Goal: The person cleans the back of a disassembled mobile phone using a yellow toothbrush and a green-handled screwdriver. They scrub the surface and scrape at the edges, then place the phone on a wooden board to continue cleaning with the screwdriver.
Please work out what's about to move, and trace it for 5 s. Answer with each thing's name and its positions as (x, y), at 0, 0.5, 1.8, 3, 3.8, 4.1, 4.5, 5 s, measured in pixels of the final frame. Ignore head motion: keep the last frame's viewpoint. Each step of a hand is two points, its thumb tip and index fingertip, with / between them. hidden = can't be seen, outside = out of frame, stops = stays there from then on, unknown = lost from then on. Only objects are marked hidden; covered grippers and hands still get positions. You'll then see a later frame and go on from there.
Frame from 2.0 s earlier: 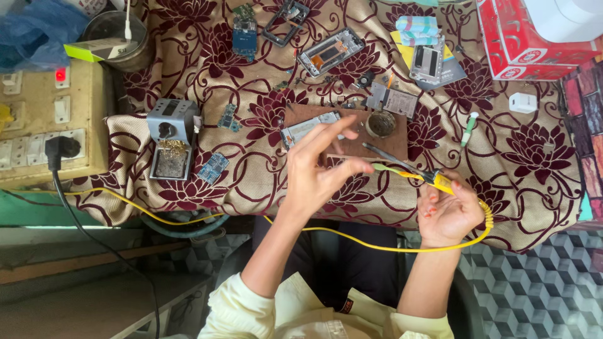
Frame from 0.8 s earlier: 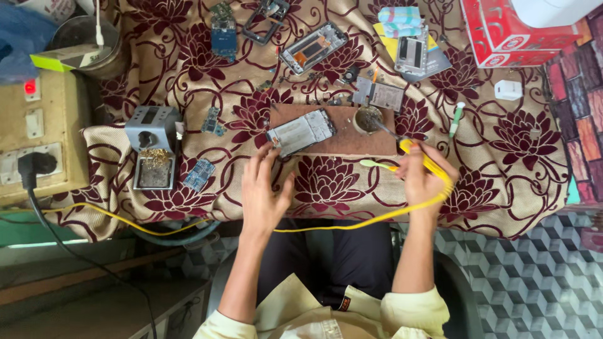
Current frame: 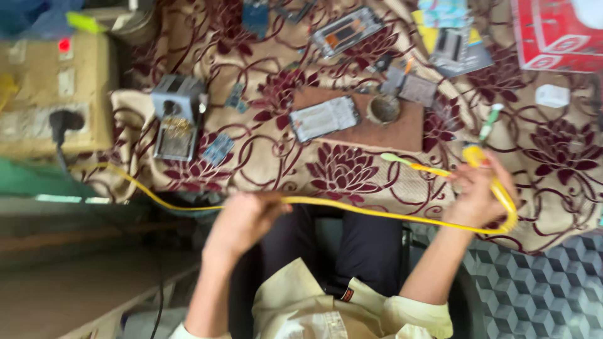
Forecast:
yellow soldering iron with cord: (472, 153) (378, 131) (179, 175) (162, 120) (147, 124) stops
disassembled phone with silver back: (324, 119) (324, 119) (324, 119) (324, 119) (324, 119) (316, 117) (311, 117) (306, 122)
yellow toothbrush: (426, 169) (426, 169) (426, 169) (426, 169) (426, 169) (414, 162) (348, 162) (323, 167)
left hand: (284, 211)/(283, 206) (251, 27)/(252, 24) (175, 191)/(185, 179) (145, 146)/(133, 134) (305, 147)/(273, 111) (303, 150)/(283, 115) (305, 152)/(281, 112) (299, 151)/(281, 115)
right hand: (482, 165)/(488, 153) (373, 156)/(388, 138) (197, 203)/(178, 181) (246, 182)/(246, 168) (413, 165)/(419, 155) (411, 168)/(418, 164) (355, 169)/(355, 156) (333, 170)/(329, 159)

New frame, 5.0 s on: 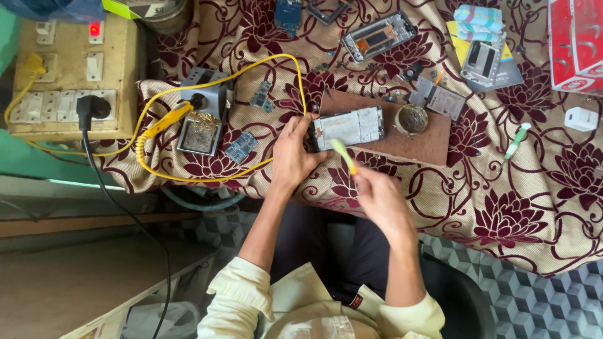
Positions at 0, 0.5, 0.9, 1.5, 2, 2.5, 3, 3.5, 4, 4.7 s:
disassembled phone with silver back: (347, 128) (348, 129) (358, 129) (350, 122) (347, 124) (343, 123) (351, 123) (355, 133) (364, 179) (328, 136)
yellow toothbrush: (355, 174) (475, 165) stops
green-handled screwdriver: (516, 142) (516, 142) (519, 142) (364, 151) (359, 161) (336, 156) (342, 161) (378, 164) (392, 202) (364, 188)
left hand: (330, 155)/(315, 115) (337, 156)/(316, 118) (345, 157)/(322, 118) (341, 156)/(319, 119) (343, 162)/(315, 133) (336, 155)/(316, 137) (338, 162)/(317, 140) (322, 156)/(319, 149) (357, 160)/(367, 162) (289, 110)/(346, 117)
right hand: (362, 177)/(359, 165) (469, 161)/(480, 148) (509, 154)/(517, 148) (371, 158)/(373, 140) (348, 155)/(349, 147) (337, 162)/(337, 152) (343, 166)/(341, 154) (386, 169)/(373, 156) (389, 200)/(374, 192) (352, 179)/(350, 169)

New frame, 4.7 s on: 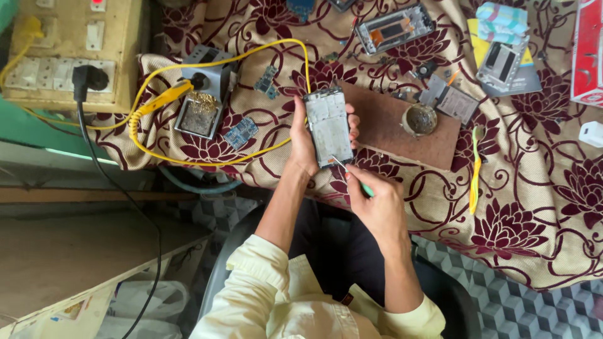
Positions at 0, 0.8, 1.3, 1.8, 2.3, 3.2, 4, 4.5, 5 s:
disassembled phone with silver back: (329, 127) (307, 128) (313, 130) (307, 130) (311, 129) (378, 112) (369, 116) stops
yellow toothbrush: (476, 169) (476, 169) (476, 169) (476, 169) (476, 169) (476, 169) (382, 161) (365, 161) (352, 162)
green-handled screwdriver: (362, 185) (327, 182) (348, 187) (333, 185) (362, 188) (410, 168) (525, 169) stops
left hand: (290, 96)/(349, 109) (265, 108)/(315, 109) (271, 108)/(325, 109) (265, 112)/(312, 108) (271, 109)/(326, 105) (360, 145)/(338, 105) (345, 142)/(328, 93) (345, 145)/(323, 94) (340, 146)/(323, 96)
right hand: (350, 175)/(349, 164) (319, 172)/(320, 160) (333, 179)/(332, 168) (321, 170)/(321, 158) (352, 174)/(354, 161) (415, 163)/(409, 158) (389, 172)/(390, 161) (369, 177)/(364, 177) (359, 170)/(352, 156)

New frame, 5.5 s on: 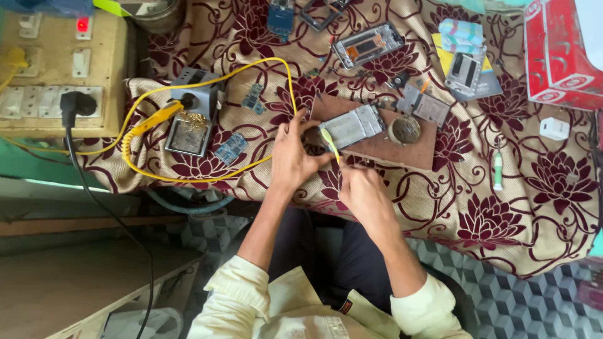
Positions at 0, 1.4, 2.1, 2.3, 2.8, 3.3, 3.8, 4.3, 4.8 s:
yellow toothbrush: (341, 164) (339, 171) (352, 175) (351, 177) (376, 157) (366, 163) (360, 164) (359, 163) (356, 160)
left hand: (332, 158)/(305, 109) (334, 159)/(307, 109) (336, 163)/(306, 114) (334, 164)/(309, 114) (331, 162)/(308, 112) (325, 158)/(310, 110) (329, 159)/(312, 109) (331, 150)/(323, 129) (330, 148)/(321, 137)
right hand: (352, 184)/(345, 165) (346, 189)/(343, 174) (362, 185)/(355, 170) (360, 184)/(353, 166) (372, 170)/(376, 153) (363, 169)/(365, 158) (360, 170)/(361, 161) (358, 170)/(360, 160) (360, 169)/(359, 156)

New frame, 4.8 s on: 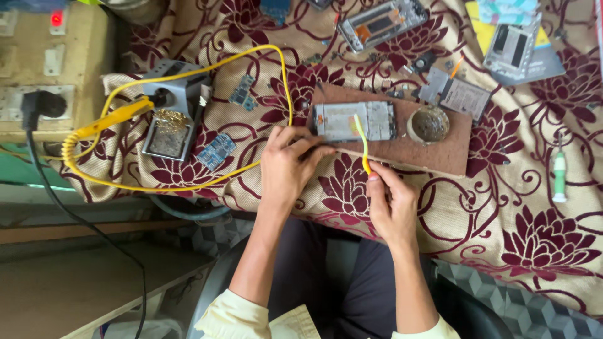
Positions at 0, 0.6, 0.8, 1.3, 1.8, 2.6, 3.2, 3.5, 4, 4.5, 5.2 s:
yellow toothbrush: (367, 165) (342, 157) (336, 153) (338, 167) (340, 168) (338, 151) (369, 137) (343, 153) (353, 146) (333, 158) (354, 164)
left hand: (332, 151)/(321, 138) (333, 158)/(293, 96) (332, 154)/(288, 94) (327, 159)/(286, 92) (329, 160)/(289, 95) (335, 156)/(292, 95) (342, 163)/(305, 103) (346, 160)/(316, 122) (335, 157)/(314, 130) (335, 150)/(314, 129) (351, 165)/(315, 140)
right hand: (371, 176)/(370, 160) (347, 177)/(339, 150) (342, 181)/(337, 149) (343, 187)/(334, 159) (348, 191)/(337, 172) (342, 177)/(338, 150) (366, 160)/(363, 139) (355, 166)/(349, 154) (333, 172)/(340, 172) (332, 171)/(340, 162) (360, 181)/(355, 164)

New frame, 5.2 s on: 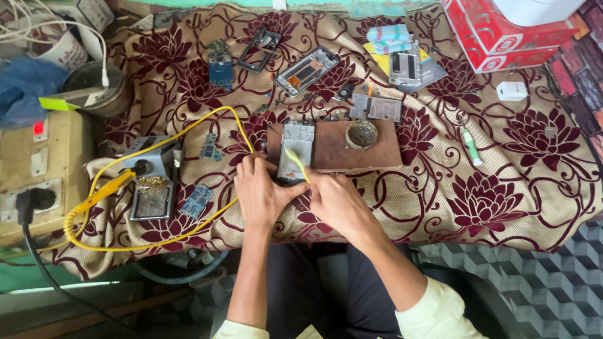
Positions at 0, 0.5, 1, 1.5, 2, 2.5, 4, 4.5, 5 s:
yellow toothbrush: (309, 182) (327, 173) (300, 179) (315, 184) (321, 192) (322, 192) (324, 189) (328, 182) (311, 168)
left hand: (308, 184)/(272, 172) (304, 192)/(269, 145) (299, 192)/(261, 132) (303, 194)/(255, 132) (303, 194)/(255, 132) (301, 194)/(253, 134) (303, 193)/(258, 133) (304, 196)/(257, 133) (306, 197)/(257, 134)
right hand: (317, 194)/(310, 182) (332, 180)/(319, 163) (311, 194)/(304, 182) (323, 198)/(319, 197) (331, 200)/(326, 195) (330, 203)/(323, 193) (337, 200)/(323, 183) (338, 195)/(324, 178) (326, 190)/(313, 168)

